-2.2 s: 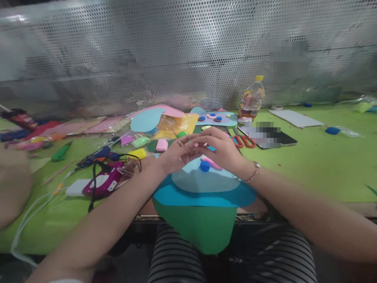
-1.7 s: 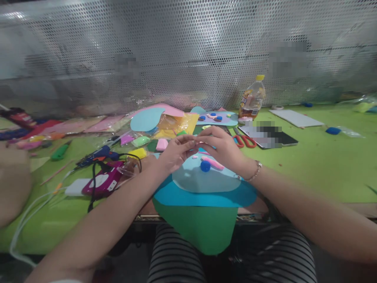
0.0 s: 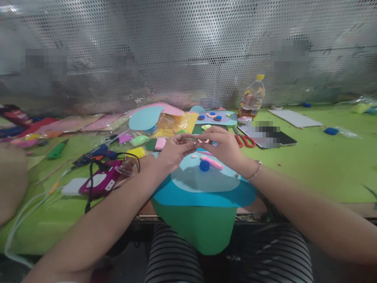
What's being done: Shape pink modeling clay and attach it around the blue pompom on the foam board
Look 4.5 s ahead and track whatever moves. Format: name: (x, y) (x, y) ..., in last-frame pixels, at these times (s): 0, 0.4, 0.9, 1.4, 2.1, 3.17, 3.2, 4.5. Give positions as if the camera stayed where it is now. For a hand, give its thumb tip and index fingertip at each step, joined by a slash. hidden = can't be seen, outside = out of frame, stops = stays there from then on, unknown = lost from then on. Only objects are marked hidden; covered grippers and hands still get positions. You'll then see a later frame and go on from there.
left hand: (197, 143)/(194, 138) (197, 141)/(194, 139) (198, 145)/(193, 138) (199, 145)/(195, 140) (197, 141)/(192, 140) (196, 147)/(196, 148) (196, 146)/(196, 148) (196, 138)/(196, 142)
right hand: (198, 144)/(194, 141) (199, 143)/(195, 145) (199, 144)/(195, 145) (199, 146)/(196, 148) (200, 145)/(195, 143) (199, 148)/(196, 149) (200, 147)/(196, 148) (200, 143)/(196, 141)

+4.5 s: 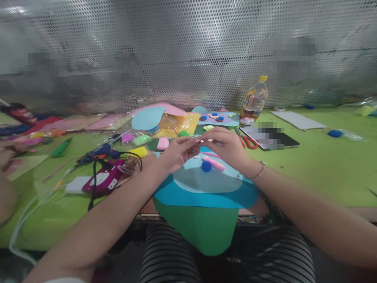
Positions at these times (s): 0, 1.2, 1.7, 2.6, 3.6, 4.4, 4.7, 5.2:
left hand: (198, 138)/(199, 142) (200, 142)/(201, 145) (200, 147)/(200, 153) (199, 143)/(199, 144) (199, 142)/(197, 140) (199, 154)/(196, 148) (195, 159)/(197, 158) (196, 159)/(198, 159)
right hand: (203, 143)/(198, 142) (201, 145)/(198, 144) (200, 150)/(198, 150) (202, 146)/(197, 145) (200, 146)/(197, 139) (202, 139)/(203, 138) (203, 142)/(201, 141) (203, 149)/(205, 146)

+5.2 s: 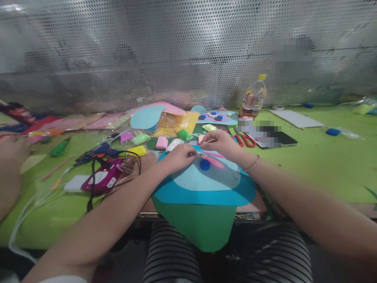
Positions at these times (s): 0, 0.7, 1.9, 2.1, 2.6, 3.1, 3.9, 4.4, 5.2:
small light pink clay piece: (196, 153) (194, 143) stops
left hand: (195, 157)/(197, 158) (197, 147)/(194, 143) (196, 141)/(193, 137) (195, 142)/(193, 137) (198, 141)/(195, 138) stops
right hand: (201, 147)/(204, 145) (202, 138)/(203, 138) (202, 141)/(201, 137) (202, 141)/(202, 138) (201, 140)/(200, 137) (200, 141)/(201, 138) stops

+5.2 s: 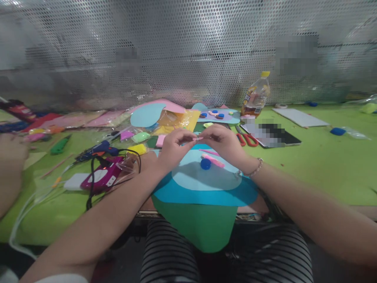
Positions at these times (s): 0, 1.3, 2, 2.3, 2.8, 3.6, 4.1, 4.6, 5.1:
right hand: (200, 140)/(200, 140) (201, 139)/(200, 138) (201, 138)/(201, 137) (201, 141)/(200, 138) (202, 133)/(204, 144) (202, 134)/(205, 146) (201, 134)/(206, 146) (201, 135)/(205, 146) (204, 142)/(202, 140)

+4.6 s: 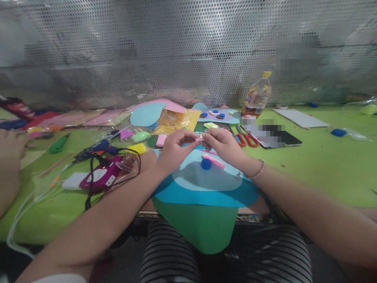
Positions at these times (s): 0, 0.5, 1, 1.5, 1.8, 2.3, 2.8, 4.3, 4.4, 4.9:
right hand: (201, 135)/(205, 146) (204, 141)/(203, 140) (207, 143)/(205, 144) (206, 143)/(203, 143) (205, 143)/(203, 144) (205, 144)/(202, 144) (206, 143)/(203, 144) (204, 141)/(203, 142) (204, 142)/(202, 143) (202, 139)/(201, 137)

